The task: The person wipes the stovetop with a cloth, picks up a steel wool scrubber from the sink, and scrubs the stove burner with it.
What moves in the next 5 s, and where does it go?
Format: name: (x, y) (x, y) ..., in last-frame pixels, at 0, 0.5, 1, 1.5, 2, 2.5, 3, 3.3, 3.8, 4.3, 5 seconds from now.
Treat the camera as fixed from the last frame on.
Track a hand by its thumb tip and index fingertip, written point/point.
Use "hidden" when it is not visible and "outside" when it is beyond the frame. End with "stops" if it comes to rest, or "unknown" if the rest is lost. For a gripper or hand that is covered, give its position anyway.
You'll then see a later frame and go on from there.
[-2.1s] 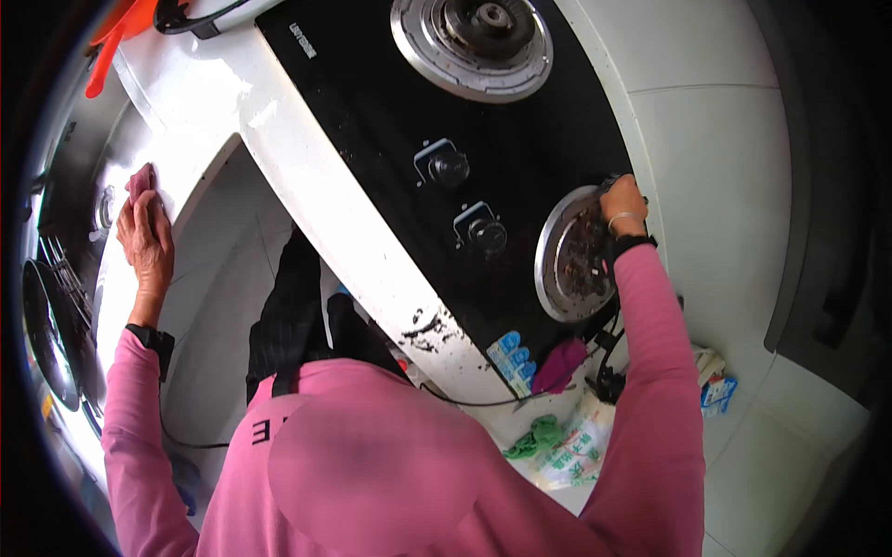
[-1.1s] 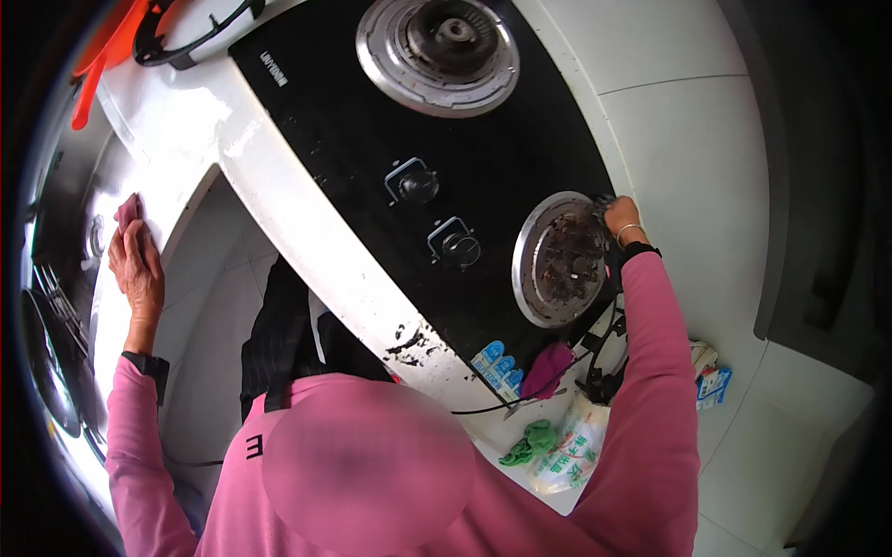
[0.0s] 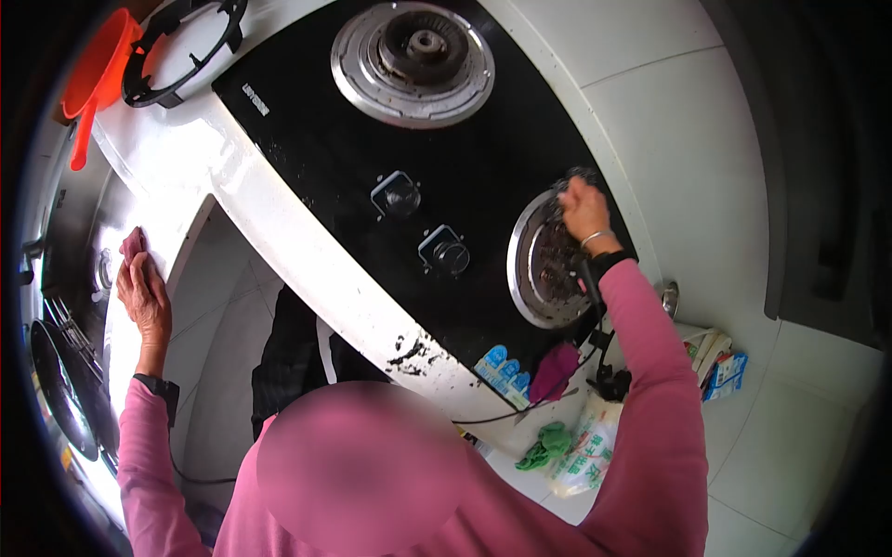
steel wool scrubber: (573, 184) (546, 192) (539, 298) (560, 199) (547, 254) (565, 337) (577, 308) (596, 299) (596, 301) (590, 307) (597, 301)
right hand: (564, 192)/(574, 195) (536, 194)/(544, 189) (524, 299)/(532, 292) (540, 215)/(542, 210) (521, 264)/(526, 260) (560, 349)/(563, 344) (565, 306)/(570, 304) (586, 298)/(589, 297) (583, 299)/(586, 302) (573, 298)/(578, 304) (584, 297)/(589, 301)

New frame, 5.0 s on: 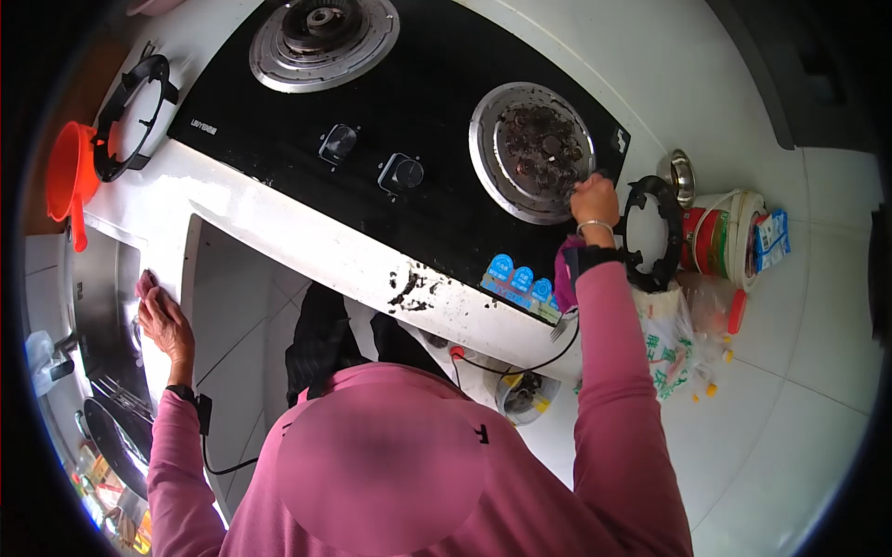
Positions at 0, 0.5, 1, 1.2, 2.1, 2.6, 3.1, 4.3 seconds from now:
steel wool scrubber: (592, 182) (583, 187) (602, 139) (599, 168) (568, 198) (470, 175) (592, 182) (541, 71)
right hand: (577, 182)/(585, 185) (566, 187)/(574, 191) (585, 143)/(593, 148) (579, 170)/(587, 174) (548, 200)/(557, 200) (456, 179)/(465, 177) (575, 197)/(586, 189) (539, 90)/(545, 88)

